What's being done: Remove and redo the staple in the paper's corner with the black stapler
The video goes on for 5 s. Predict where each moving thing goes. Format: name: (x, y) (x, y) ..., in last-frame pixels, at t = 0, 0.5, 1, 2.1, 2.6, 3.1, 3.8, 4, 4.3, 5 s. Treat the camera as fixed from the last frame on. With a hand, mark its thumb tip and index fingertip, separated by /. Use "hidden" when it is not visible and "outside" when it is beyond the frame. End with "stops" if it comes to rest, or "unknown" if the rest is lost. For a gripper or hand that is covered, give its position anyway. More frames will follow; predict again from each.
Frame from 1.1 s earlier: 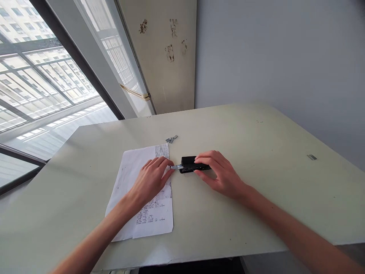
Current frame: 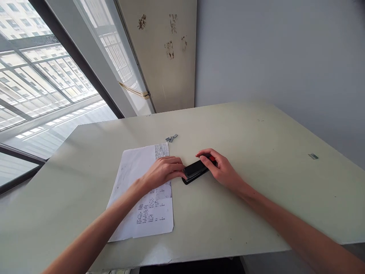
black stapler: (198, 169) (200, 169) (199, 169) (200, 168) (193, 170) (191, 171) (189, 172) stops
printed white paper sheets: (143, 191) (143, 191) (142, 201) (155, 213) (158, 214) (159, 210) (161, 209) (162, 210) (162, 209) (159, 212)
left hand: (187, 175)/(185, 176) (164, 152)/(161, 150) (154, 149)/(149, 155) (181, 199)/(186, 182) (183, 204)/(190, 185) (183, 201)/(188, 182) stops
right hand: (201, 156)/(197, 158) (197, 173)/(198, 164) (197, 171)/(201, 164) (197, 171)/(202, 165) (184, 148)/(186, 157) (181, 154)/(182, 158) (181, 154)/(182, 158) (181, 155)/(182, 158) (181, 156)/(182, 157) (181, 154)/(178, 152)

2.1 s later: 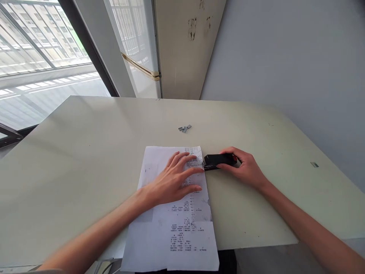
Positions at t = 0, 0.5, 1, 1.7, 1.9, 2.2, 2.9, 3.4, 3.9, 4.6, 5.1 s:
black stapler: (220, 161) (214, 162) (209, 163) (207, 163) (207, 163) (206, 164) (207, 163) (219, 159) (224, 149) (242, 145) (242, 145)
printed white paper sheets: (172, 202) (174, 203) (174, 199) (175, 199) (176, 199) (176, 199) (174, 201) (164, 203) (161, 196) (189, 191) (287, 188)
left hand: (200, 190)/(205, 174) (201, 195)/(209, 177) (201, 192)/(205, 173) (202, 191)/(205, 174) (202, 192)/(206, 173) (202, 192)/(206, 174) (201, 192)/(206, 174) (160, 163)/(160, 146) (158, 157)/(147, 150) (174, 133)/(157, 134) (195, 130)/(187, 131)
right hand: (217, 163)/(220, 159) (209, 137)/(205, 148) (202, 144)/(197, 148) (202, 144)/(197, 148) (201, 145)/(197, 148) (200, 146)/(196, 148) (203, 144)/(195, 142) (222, 162)/(221, 156) (225, 153)/(223, 146) (236, 167)/(234, 158) (298, 149)/(291, 151)

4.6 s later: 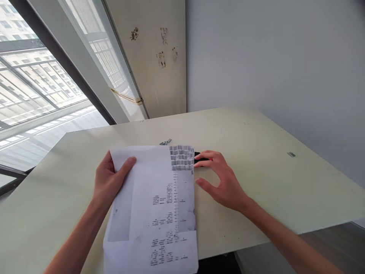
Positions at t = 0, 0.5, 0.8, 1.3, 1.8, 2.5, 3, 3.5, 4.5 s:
black stapler: (201, 158) (201, 158) (201, 158) (201, 158) (187, 156) (182, 161) (181, 162) (178, 172) (179, 166)
printed white paper sheets: (153, 207) (260, 187) (254, 185) (242, 158) stops
left hand: (138, 157)/(129, 159) (161, 149)/(160, 150) (152, 157)/(153, 158) (154, 160)/(155, 160) (156, 161)/(156, 162) (163, 164)/(163, 163) (145, 154)/(156, 157) (148, 156)/(161, 158) (156, 167)/(162, 158)
right hand: (197, 177)/(195, 169) (262, 148)/(261, 149) (236, 166)/(239, 153) (228, 145)/(231, 137) (189, 160)/(186, 152) (198, 150)/(193, 150) (183, 167)/(186, 161) (182, 168)/(182, 171) (180, 167)/(184, 159)

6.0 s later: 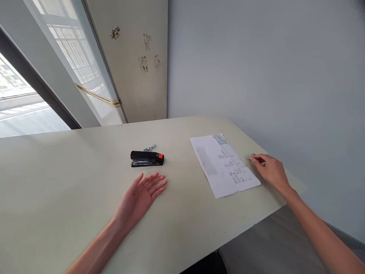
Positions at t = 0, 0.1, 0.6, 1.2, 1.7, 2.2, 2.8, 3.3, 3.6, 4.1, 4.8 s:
black stapler: (147, 158) (147, 158) (147, 158) (148, 156) (146, 151) (146, 153) (146, 153) (146, 153) (146, 153) (147, 152) (194, 168)
printed white paper sheets: (222, 163) (222, 163) (222, 163) (222, 163) (222, 163) (220, 165) (159, 221) (130, 222) stops
silver staple strip: (253, 155) (255, 156) (259, 162) stops
left hand: (147, 174)/(158, 173) (147, 174)/(157, 173) (148, 174)/(155, 174) (140, 168)/(147, 164) (136, 166)/(141, 162) (138, 170)/(142, 168) (147, 199)/(150, 182) (119, 182)/(121, 175) (131, 159)/(128, 151) (149, 153)/(145, 149) (194, 170)/(191, 165)
right hand: (251, 158)/(250, 160) (255, 158)/(256, 161) (225, 166)/(229, 174) (175, 184)/(184, 188) (180, 184)/(189, 188) (240, 178)/(236, 168) (203, 221)/(191, 211) (185, 154)/(184, 159) (185, 154)/(183, 159) (186, 153)/(184, 158) (196, 144)/(192, 148)

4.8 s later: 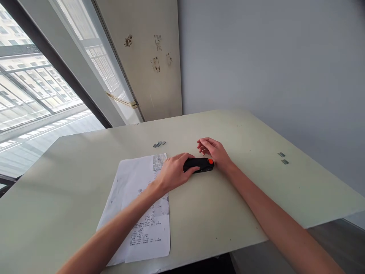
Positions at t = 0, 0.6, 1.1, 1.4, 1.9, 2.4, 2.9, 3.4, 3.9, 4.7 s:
silver staple strip: hidden hidden hidden (156, 146) (156, 146) (154, 150) (146, 146) (154, 162) (158, 170) (157, 168)
left hand: (197, 167)/(195, 161) (186, 173)/(181, 170) (179, 174)/(176, 173) (172, 177)/(170, 175) (158, 147)/(155, 145) (153, 150)/(151, 149) (151, 146)/(150, 149) (155, 157)/(162, 157) (159, 169)/(166, 161) (156, 173)/(163, 159)
right hand: (201, 140)/(198, 145) (198, 142)/(196, 150) (189, 170)/(190, 165) (193, 169)/(194, 165) (196, 151)/(193, 158) (195, 152)/(193, 157) stops

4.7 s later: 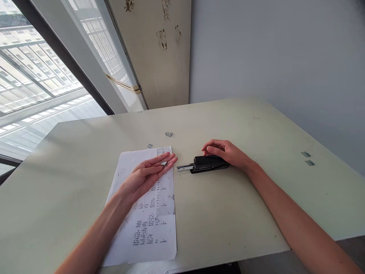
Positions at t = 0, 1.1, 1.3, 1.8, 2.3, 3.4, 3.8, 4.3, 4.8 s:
silver staple strip: (164, 163) (172, 167) (176, 163) (185, 166) stops
left hand: (162, 168)/(170, 153) (170, 168)/(178, 159) (174, 164)/(178, 155) (183, 169)/(191, 161) (183, 168)/(192, 161) (182, 165)/(185, 158) (187, 165)/(182, 156) (183, 164)/(185, 157) (184, 162)/(182, 158)

